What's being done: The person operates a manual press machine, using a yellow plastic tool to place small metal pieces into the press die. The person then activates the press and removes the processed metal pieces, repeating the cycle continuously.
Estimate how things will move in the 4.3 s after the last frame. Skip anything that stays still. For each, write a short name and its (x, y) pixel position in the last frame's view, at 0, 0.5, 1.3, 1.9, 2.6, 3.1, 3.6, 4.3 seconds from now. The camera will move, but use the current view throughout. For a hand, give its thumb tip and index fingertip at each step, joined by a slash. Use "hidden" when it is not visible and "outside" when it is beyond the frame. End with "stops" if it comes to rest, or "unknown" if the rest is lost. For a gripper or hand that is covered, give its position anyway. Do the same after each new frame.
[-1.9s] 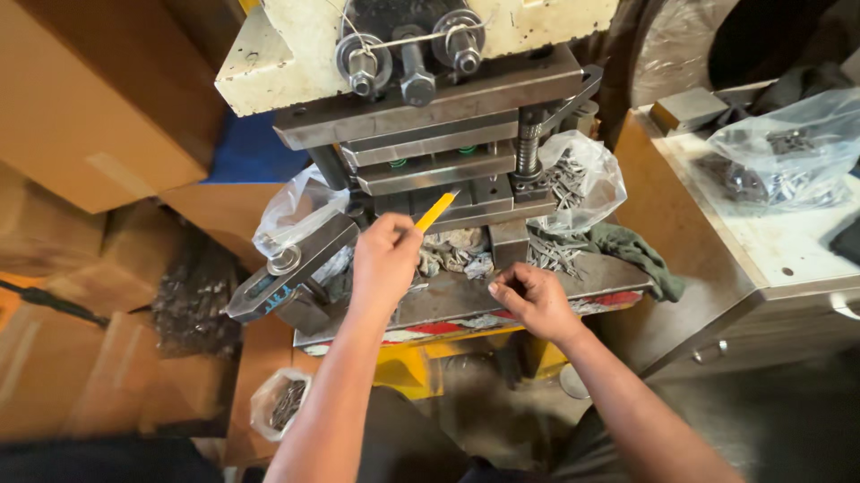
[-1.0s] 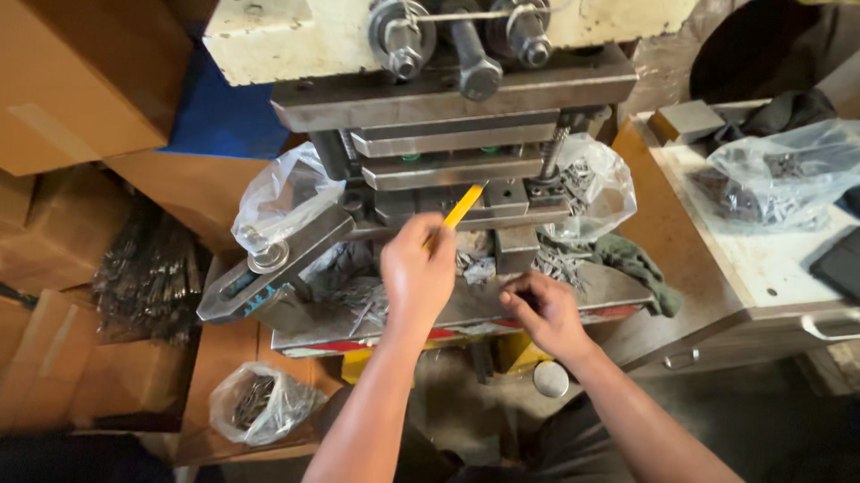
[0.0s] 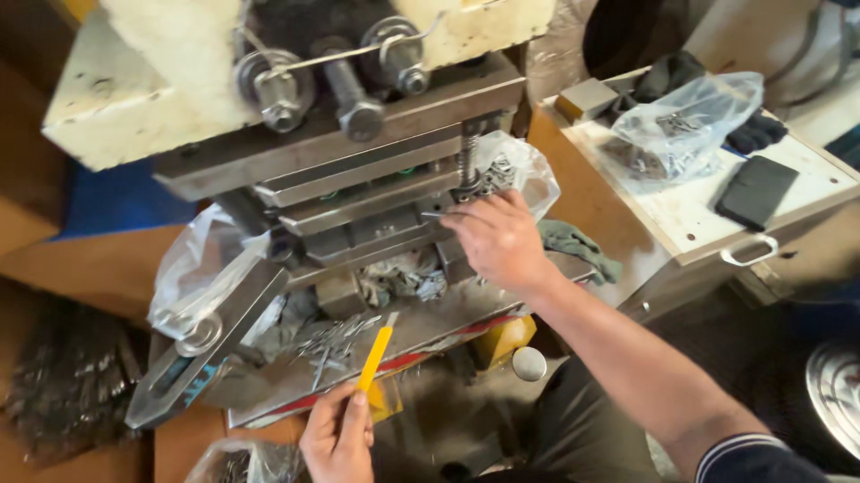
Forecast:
yellow plastic tool: (375, 357) (359, 290) (370, 222) (376, 214) (357, 212) (362, 202) (379, 205) (407, 210)
left hand: (359, 397)/(356, 388) (359, 325)/(346, 315) (364, 230)/(360, 225) (376, 222)/(366, 218) (361, 218)/(357, 219) (370, 209)/(363, 212) (379, 213)/(369, 212) (403, 224)/(394, 218)
right hand: (470, 227)/(456, 219) (533, 253)/(533, 242) (506, 276)/(506, 267) (509, 270)/(507, 261) (506, 251)/(506, 247) (504, 253)/(501, 247) (512, 257)/(511, 250) (516, 264)/(517, 258)

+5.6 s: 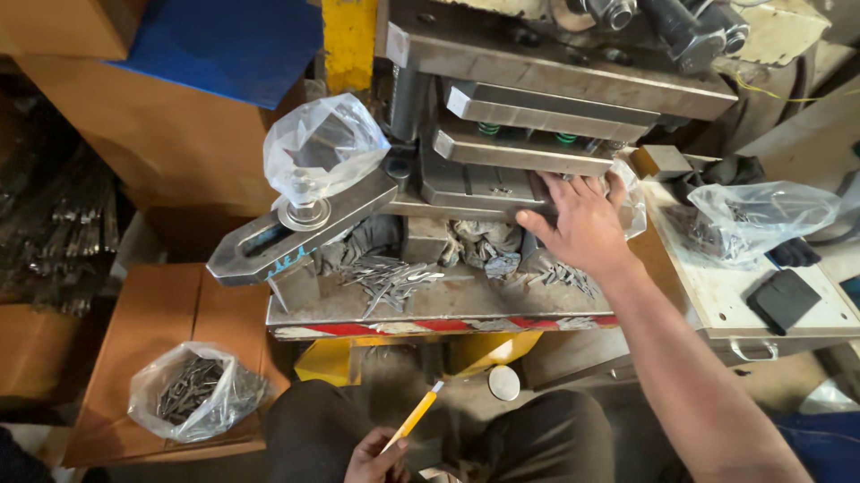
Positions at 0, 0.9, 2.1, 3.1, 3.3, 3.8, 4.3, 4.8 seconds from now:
left hand: (402, 446)/(401, 439) (403, 443)/(399, 442) (403, 443)/(406, 441) (413, 440)/(419, 431) (413, 434)/(418, 424) (412, 435)/(416, 425) (414, 444)/(419, 435) (413, 441)/(417, 436)
right hand: (518, 217)/(542, 168) (492, 202)/(524, 145) (529, 233)/(543, 195) (530, 315)/(534, 308) (548, 279)/(549, 265) (496, 201)/(517, 156) (477, 177)/(502, 139) (470, 181)/(499, 133)

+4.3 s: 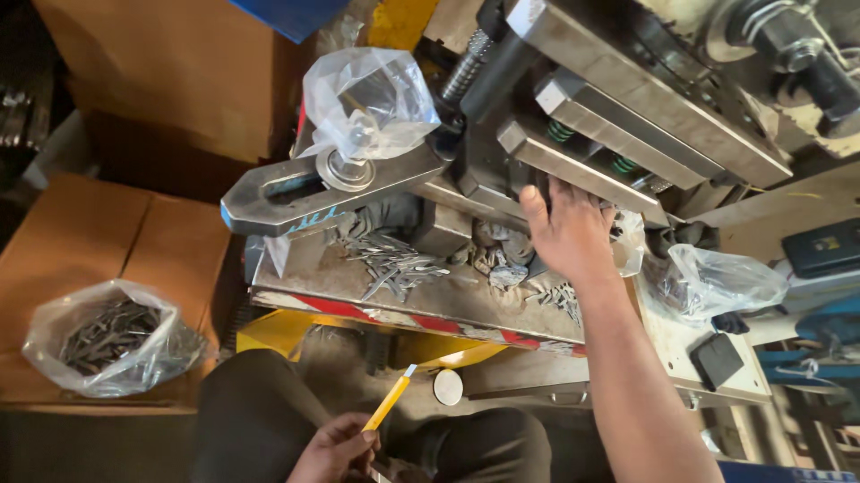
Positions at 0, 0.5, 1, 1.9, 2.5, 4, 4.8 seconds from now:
yellow plastic tool: (388, 401) (388, 400) (386, 401) (469, 248) (511, 175) (460, 240) (515, 182)
left hand: (369, 436)/(375, 428) (371, 434)/(375, 429) (370, 434)/(373, 430) (431, 283)/(426, 266) (495, 177)/(491, 170) (427, 269)/(420, 255) (493, 186)/(492, 185)
right hand: (527, 193)/(556, 161) (519, 195)/(555, 155) (511, 204)/(559, 163) (515, 223)/(542, 163) (523, 229)/(558, 155) (516, 232)/(561, 183) (518, 223)/(561, 178)

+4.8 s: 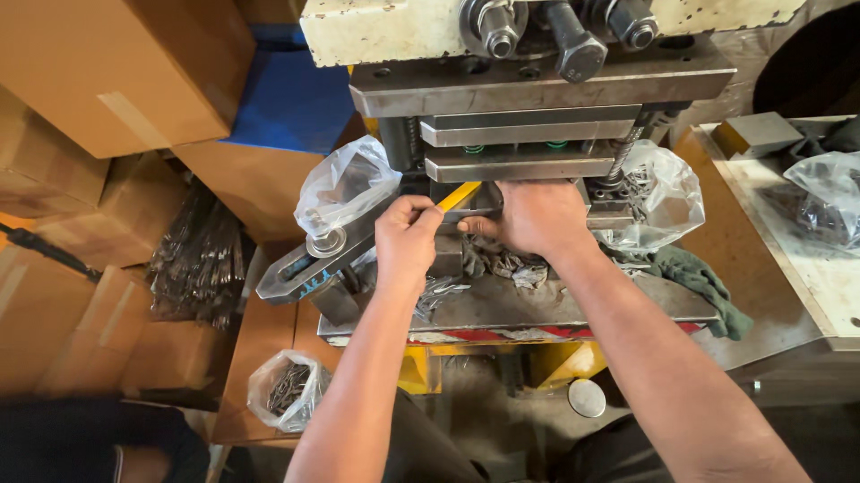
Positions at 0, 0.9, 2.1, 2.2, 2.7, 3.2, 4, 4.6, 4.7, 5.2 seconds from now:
yellow plastic tool: (457, 197) (445, 216) (461, 413) (464, 415) (466, 414) (460, 413) (453, 414) (455, 411) (458, 413) (458, 419)
small thin metal piece: hidden (467, 187) (429, 196) hidden hidden hidden (468, 286) (476, 296) (488, 288) (501, 277)
left hand: (438, 210)/(438, 209) (436, 239)/(431, 236) (446, 434)/(445, 432) (448, 435)/(447, 433) (450, 438)/(450, 436) (445, 437)/(445, 432) (441, 441)/(444, 427) (442, 441)/(443, 426) (444, 442)/(446, 428) (445, 448)/(447, 435)
right hand: (463, 232)/(493, 174) (462, 229)/(477, 176) (436, 228)/(441, 195) (443, 241)/(440, 192) (438, 229)/(438, 157) (445, 227)/(451, 153) (480, 290)/(479, 281) (488, 301)/(494, 294) (496, 292)/(502, 283) (507, 288)/(505, 275)

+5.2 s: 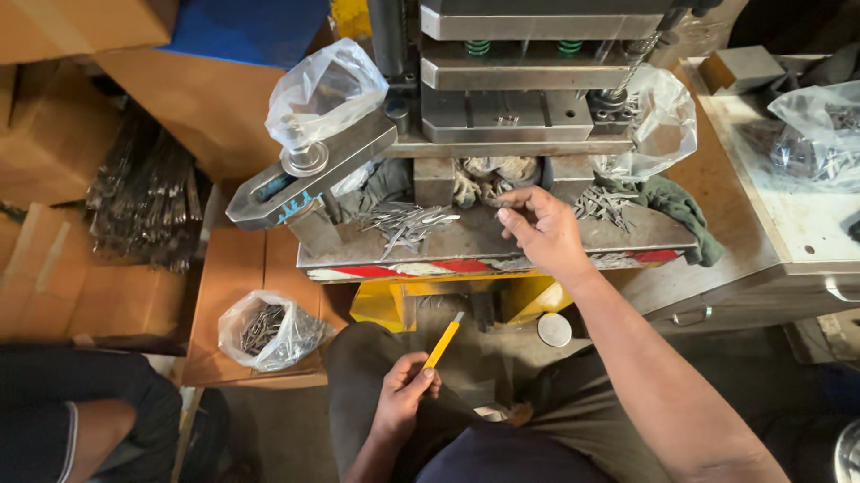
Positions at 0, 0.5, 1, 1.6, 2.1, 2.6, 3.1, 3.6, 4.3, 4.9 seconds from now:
yellow plastic tool: (441, 346) (446, 337) (437, 331) (432, 330) (431, 333) (437, 333) (435, 334) (431, 88) (444, 85) (430, 243)
left hand: (428, 373)/(429, 361) (432, 364)/(433, 350) (425, 361)/(426, 349) (421, 358)/(424, 346) (421, 361)/(425, 350) (424, 362)/(426, 349) (420, 356)/(420, 342) (421, 101)/(416, 91) (433, 93)/(430, 86) (403, 287)/(404, 278)
right hand: (504, 214)/(502, 202) (511, 202)/(508, 190) (430, 129)/(445, 60) (430, 116)/(458, 56) (421, 112)/(444, 63) (449, 134)/(449, 52) (454, 135)/(472, 53) (457, 132)/(466, 50) (452, 135)/(471, 50) (435, 132)/(473, 52)

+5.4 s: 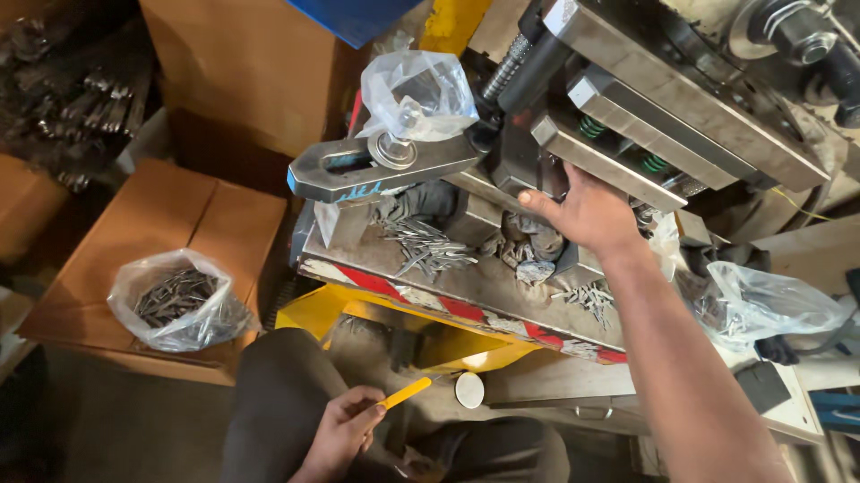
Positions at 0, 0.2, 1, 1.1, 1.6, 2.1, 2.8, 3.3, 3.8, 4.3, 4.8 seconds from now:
yellow plastic tool: (403, 394) (400, 389) (414, 391) (415, 390) (411, 386) (399, 383) (400, 388) (410, 394) (473, 289) (560, 188) (551, 197)
left hand: (380, 410)/(383, 404) (377, 405)/(381, 399) (390, 409)/(392, 401) (390, 409)/(392, 398) (394, 409)/(397, 389) (384, 407)/(389, 388) (382, 408)/(389, 390) (394, 405)/(398, 390) (441, 313)/(438, 297) (556, 186)/(550, 180) (541, 201)/(535, 197)
right hand: (521, 201)/(557, 137) (519, 198)/(558, 139) (520, 214)/(562, 152) (529, 224)/(570, 171) (592, 320)/(583, 323) (582, 319)/(579, 332) (594, 333)/(599, 345) (591, 342)/(595, 350) (592, 346)/(597, 354) (588, 351)/(595, 359) (583, 349)/(592, 355)

